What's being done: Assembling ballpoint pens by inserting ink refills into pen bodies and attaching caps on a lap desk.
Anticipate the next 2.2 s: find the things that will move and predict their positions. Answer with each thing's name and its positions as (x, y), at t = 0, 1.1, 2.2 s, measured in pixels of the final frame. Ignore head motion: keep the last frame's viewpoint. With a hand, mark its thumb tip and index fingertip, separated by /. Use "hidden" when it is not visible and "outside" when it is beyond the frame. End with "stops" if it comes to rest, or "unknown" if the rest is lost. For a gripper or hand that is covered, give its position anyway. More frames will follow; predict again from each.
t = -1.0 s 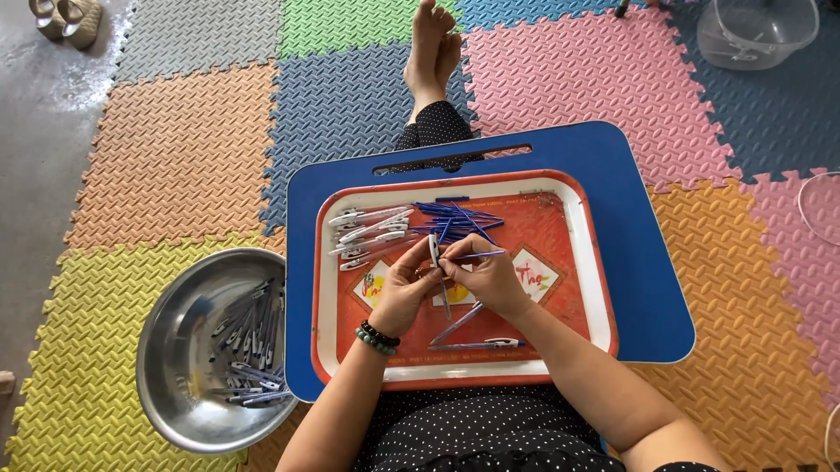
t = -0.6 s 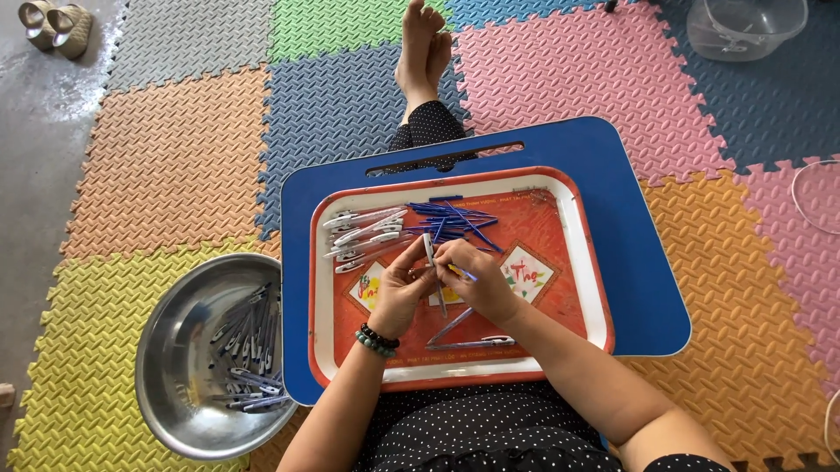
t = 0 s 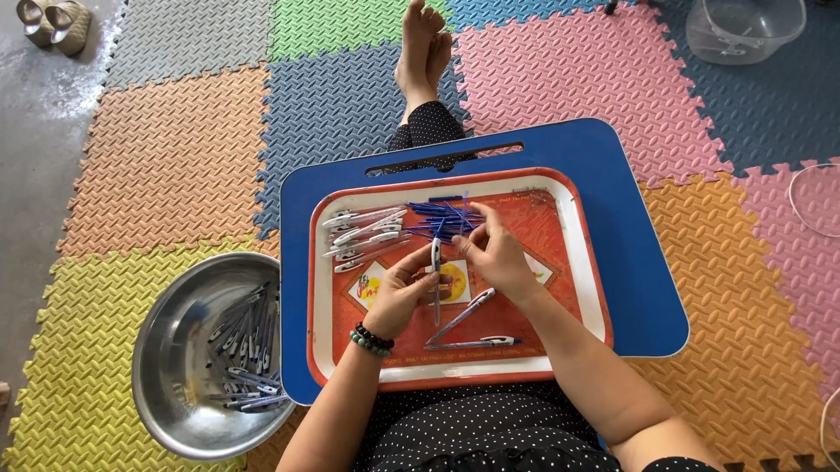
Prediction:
blue ink refill: (463, 218) (444, 227) (542, 177)
left hand: (436, 275)/(433, 245) (429, 270)/(432, 248) (372, 251)/(376, 235)
right hand: (454, 240)/(466, 213) (458, 226)/(445, 234) (515, 190)/(518, 198)

